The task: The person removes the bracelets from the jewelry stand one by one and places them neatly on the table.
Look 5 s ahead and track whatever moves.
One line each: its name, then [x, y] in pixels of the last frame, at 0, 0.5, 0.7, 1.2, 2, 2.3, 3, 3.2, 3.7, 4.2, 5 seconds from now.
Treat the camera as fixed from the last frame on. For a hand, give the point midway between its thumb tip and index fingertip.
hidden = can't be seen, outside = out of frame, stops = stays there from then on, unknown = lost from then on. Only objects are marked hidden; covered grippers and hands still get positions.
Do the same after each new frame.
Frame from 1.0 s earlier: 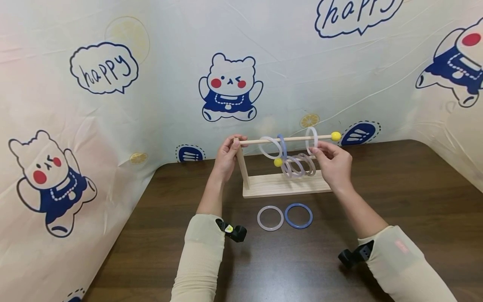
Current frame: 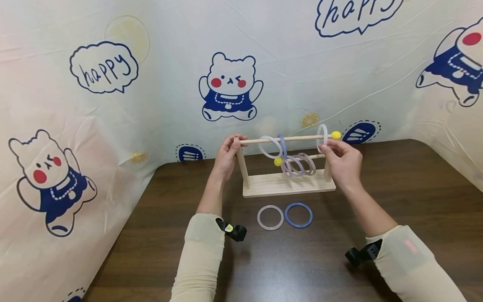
white translucent bangle: [322, 138] [328, 137] [332, 137] [342, 135] [351, 128] [349, 126] [340, 133] [338, 134] [335, 142] [329, 155] [324, 177]
right hand: [316, 144] [320, 142] [322, 142] [331, 141] [346, 134] [346, 131] [343, 135] [343, 138] [340, 143] [334, 155] [326, 174]

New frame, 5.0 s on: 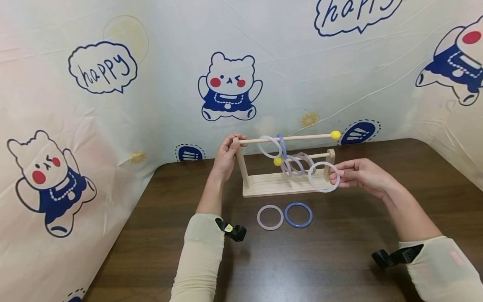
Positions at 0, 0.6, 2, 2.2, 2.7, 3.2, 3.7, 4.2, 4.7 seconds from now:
white translucent bangle: [324, 177] [324, 185] [329, 210] stops
right hand: [326, 173] [327, 179] [329, 203] stops

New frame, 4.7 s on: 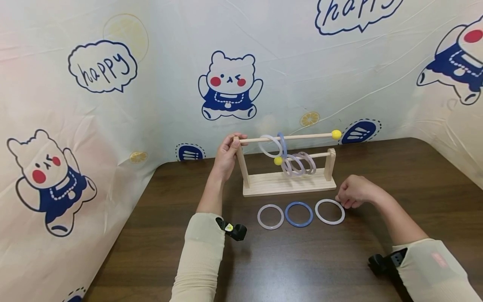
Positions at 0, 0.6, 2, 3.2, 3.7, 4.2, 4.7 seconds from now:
right hand: [332, 201] [323, 193] [308, 171] [290, 161] [283, 155] [279, 152] [278, 151]

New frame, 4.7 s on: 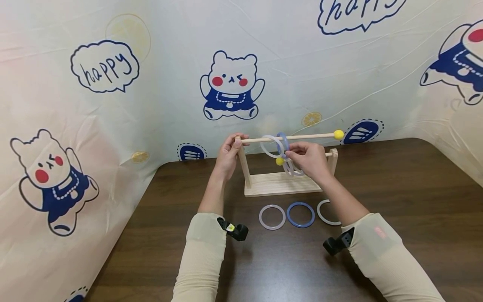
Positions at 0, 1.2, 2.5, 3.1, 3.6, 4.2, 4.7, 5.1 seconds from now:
blue translucent bangle: [282, 145] [290, 145] [304, 144] [310, 142] [316, 141] [322, 138] [329, 138] [334, 137]
right hand: [280, 151] [288, 150] [302, 150] [309, 147] [314, 146] [321, 144] [327, 143] [333, 142]

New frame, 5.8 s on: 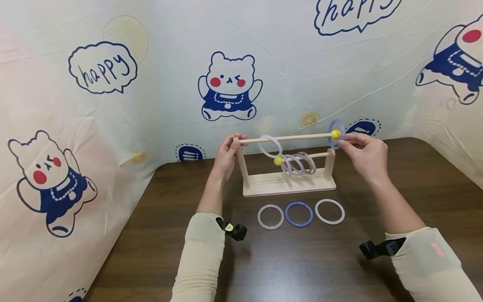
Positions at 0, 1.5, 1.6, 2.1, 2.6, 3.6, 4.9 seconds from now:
blue translucent bangle: [337, 134] [355, 141] [357, 142] [365, 146] [363, 156] [360, 182] [361, 208]
right hand: [335, 139] [360, 143] [361, 144] [371, 148] [371, 156] [367, 180] [366, 202]

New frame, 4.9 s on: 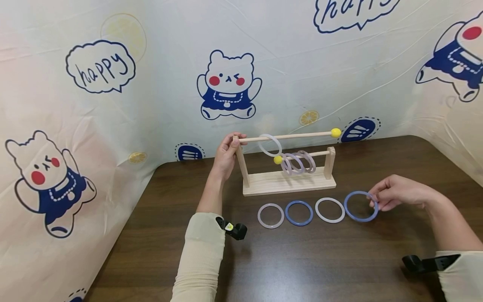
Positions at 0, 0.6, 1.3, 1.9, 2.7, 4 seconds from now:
right hand: [366, 200] [368, 202] [372, 202] [370, 201] [357, 187] [331, 163]

